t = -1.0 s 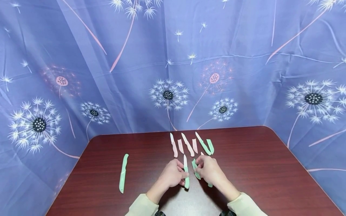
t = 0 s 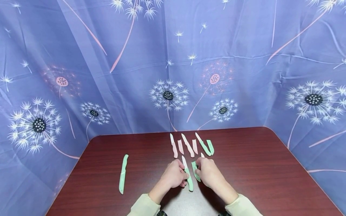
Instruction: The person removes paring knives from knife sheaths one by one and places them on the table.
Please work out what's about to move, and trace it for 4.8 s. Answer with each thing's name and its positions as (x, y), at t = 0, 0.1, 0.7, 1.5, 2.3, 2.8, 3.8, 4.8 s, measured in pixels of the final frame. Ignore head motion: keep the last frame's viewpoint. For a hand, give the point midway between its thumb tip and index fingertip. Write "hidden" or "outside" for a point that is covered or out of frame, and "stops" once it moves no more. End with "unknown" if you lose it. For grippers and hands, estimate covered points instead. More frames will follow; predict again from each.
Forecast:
left hand: (188, 173) (188, 173) (184, 168) (147, 157) (122, 154) (124, 154) (127, 160) (128, 156)
right hand: (198, 168) (198, 168) (195, 165) (175, 160) (156, 163) (149, 166) (141, 171) (132, 174)

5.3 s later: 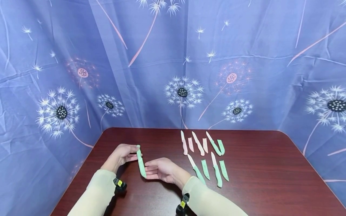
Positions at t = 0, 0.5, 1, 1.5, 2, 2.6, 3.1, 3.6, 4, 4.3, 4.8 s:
green-handled paring knife: (140, 157) (150, 154) (163, 153) (175, 154) (183, 153) (189, 152) (188, 152) (188, 151) (189, 149) (190, 148) (192, 147)
green knife sheath: (142, 169) (155, 166) (172, 165) (187, 165) (196, 163) (205, 160) (205, 155) (205, 150) (203, 148) (202, 147) (202, 146)
left hand: (141, 148) (149, 145) (160, 142) (170, 143) (177, 144) (183, 145) (188, 149) (191, 149) (192, 149) (191, 148) (190, 146)
right hand: (147, 165) (155, 164) (171, 163) (184, 163) (193, 162) (202, 160) (206, 156) (205, 151) (204, 150) stops

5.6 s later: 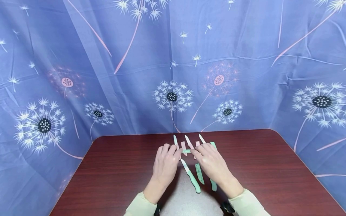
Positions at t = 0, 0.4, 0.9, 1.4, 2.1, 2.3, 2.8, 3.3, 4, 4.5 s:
green-handled paring knife: (183, 151) (183, 151) (182, 151) (181, 150) (180, 150) (180, 150) (178, 149) (176, 148) (169, 147) (163, 150)
green knife sheath: (189, 151) (189, 151) (190, 151) (191, 150) (192, 149) (193, 149) (194, 148) (195, 147) (197, 146) (194, 149)
left hand: (181, 150) (181, 150) (180, 150) (179, 149) (177, 148) (176, 148) (175, 147) (171, 147) (166, 148) (163, 151)
right hand: (195, 152) (196, 151) (197, 151) (199, 151) (201, 150) (201, 150) (203, 149) (204, 148) (203, 147) (198, 151)

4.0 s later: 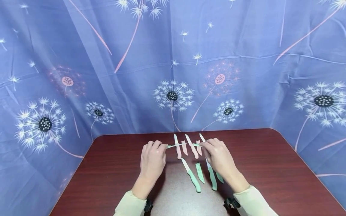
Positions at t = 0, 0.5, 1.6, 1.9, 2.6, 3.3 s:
green-handled paring knife: (169, 146) (164, 149) (164, 159) (166, 164) (169, 172) (169, 172)
green knife sheath: (198, 145) (195, 148) (182, 162) (180, 166) (178, 172) (178, 174)
left hand: (167, 147) (163, 150) (166, 162) (168, 167) (171, 172) (171, 173)
right hand: (203, 147) (198, 150) (184, 161) (182, 163) (180, 168) (180, 170)

